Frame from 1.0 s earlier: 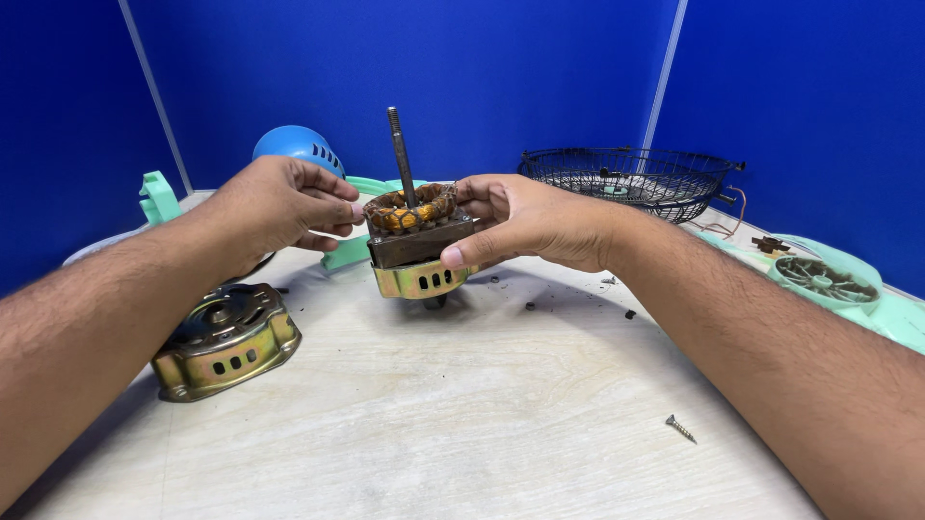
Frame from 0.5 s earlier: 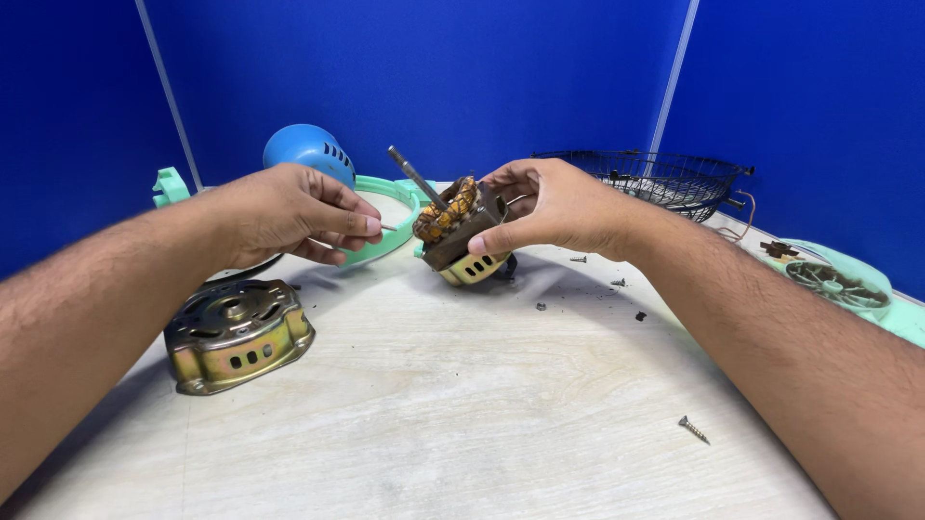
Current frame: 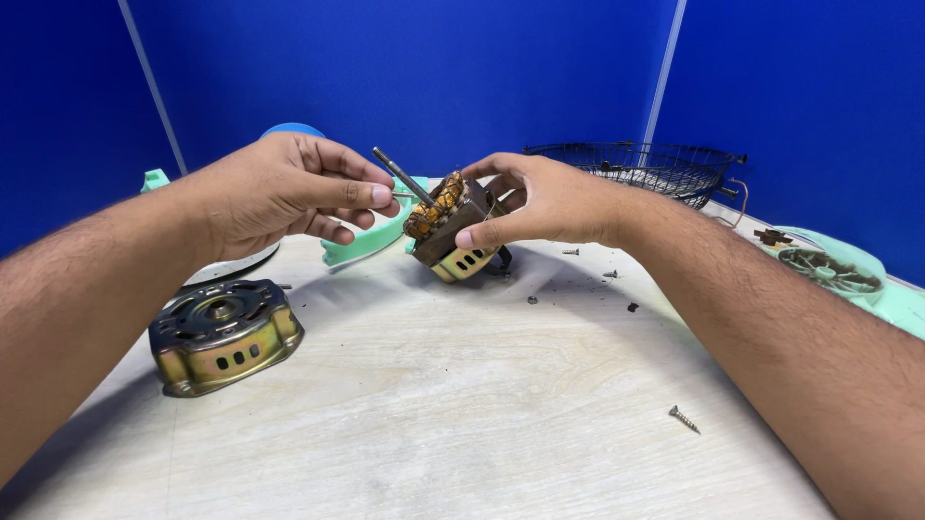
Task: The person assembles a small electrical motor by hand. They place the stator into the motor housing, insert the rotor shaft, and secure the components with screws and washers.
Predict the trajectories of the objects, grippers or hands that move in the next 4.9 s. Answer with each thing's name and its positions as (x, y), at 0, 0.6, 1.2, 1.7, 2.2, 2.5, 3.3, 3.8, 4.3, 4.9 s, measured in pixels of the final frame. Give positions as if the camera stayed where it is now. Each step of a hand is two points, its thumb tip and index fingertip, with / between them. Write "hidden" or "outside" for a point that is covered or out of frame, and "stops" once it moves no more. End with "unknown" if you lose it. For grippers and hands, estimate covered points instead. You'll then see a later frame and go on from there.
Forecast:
small silver bolt with washer: (402, 195) (413, 177) (409, 156) (406, 143) (416, 133) (413, 138) (411, 129) (405, 142) (413, 109) (406, 131)
left hand: (382, 197)/(388, 195) (397, 184)/(397, 168) (403, 170)/(397, 168) (396, 133)/(394, 168) (398, 149)/(395, 143) (401, 155)/(397, 154) (402, 147)/(400, 139) (405, 163)/(392, 153) (403, 113)/(406, 107) (396, 117)/(387, 143)
right hand: (463, 247)/(471, 179) (436, 187)/(447, 175) (419, 166)/(429, 163) (415, 153)/(424, 152) (431, 146)/(440, 147) (427, 153)/(433, 150) (427, 126)/(437, 150) (421, 139)/(445, 166) (420, 117)/(417, 127) (413, 146)/(425, 154)

